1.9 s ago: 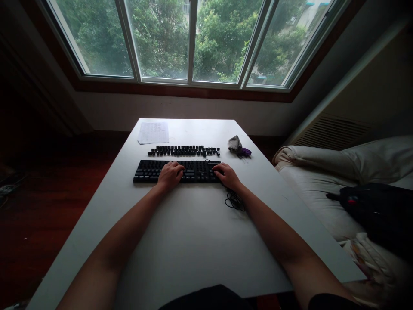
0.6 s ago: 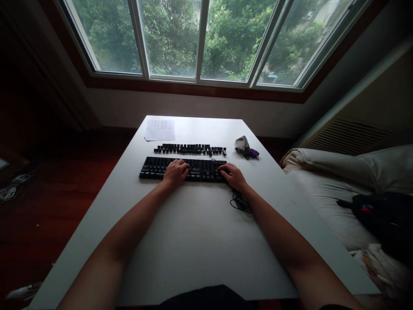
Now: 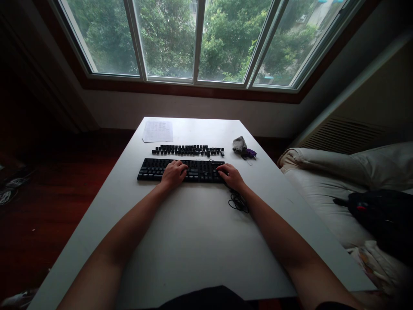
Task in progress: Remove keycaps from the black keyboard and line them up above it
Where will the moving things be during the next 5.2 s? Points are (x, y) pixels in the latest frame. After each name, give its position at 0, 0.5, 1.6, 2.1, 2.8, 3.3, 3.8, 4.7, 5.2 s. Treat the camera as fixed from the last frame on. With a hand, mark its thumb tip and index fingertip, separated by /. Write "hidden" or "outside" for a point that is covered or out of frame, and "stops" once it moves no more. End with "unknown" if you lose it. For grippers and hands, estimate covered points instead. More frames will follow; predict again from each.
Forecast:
black keycap: hidden hidden hidden hidden (219, 171) (211, 156) (207, 152) (210, 153) (210, 153)
right hand: (220, 172)/(217, 171) (220, 172)/(218, 171) (220, 172)/(218, 171) (220, 172)/(217, 173) (221, 172)/(219, 173) (213, 158)/(213, 157) (208, 154)/(208, 152) (224, 171)/(223, 170) (222, 171)/(221, 170)

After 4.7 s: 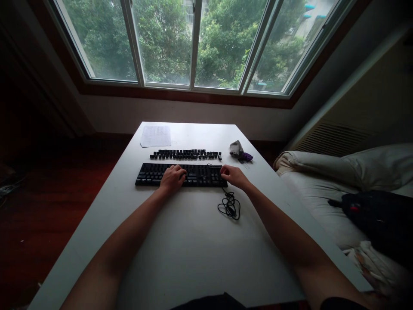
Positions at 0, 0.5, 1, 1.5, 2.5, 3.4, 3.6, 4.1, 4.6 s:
black keycap: hidden hidden (217, 174) (218, 174) (215, 165) (214, 167) (214, 164) (218, 158) (217, 157)
right hand: (223, 175)/(222, 174) (221, 175)/(220, 175) (219, 174)/(219, 174) (219, 174)/(220, 175) (214, 163)/(222, 168) (213, 167)/(221, 170) (215, 162)/(222, 167) (220, 158)/(223, 159) (220, 159)/(222, 159)

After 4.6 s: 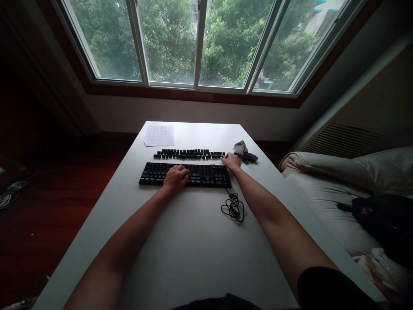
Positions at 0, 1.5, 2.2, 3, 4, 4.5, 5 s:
right hand: (224, 159)/(226, 159) (227, 174)/(231, 179) stops

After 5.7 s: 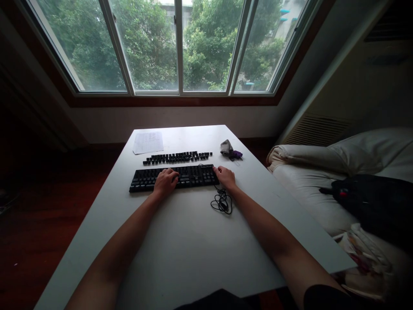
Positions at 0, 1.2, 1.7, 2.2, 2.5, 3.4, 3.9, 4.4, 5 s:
right hand: (214, 167)/(217, 174) (209, 160)/(216, 165) (209, 160)/(215, 165) (213, 173)/(214, 172) (214, 172)/(214, 171) (213, 171)/(214, 170) (212, 173)/(211, 173) (210, 175)/(209, 175) (208, 176)/(207, 175)

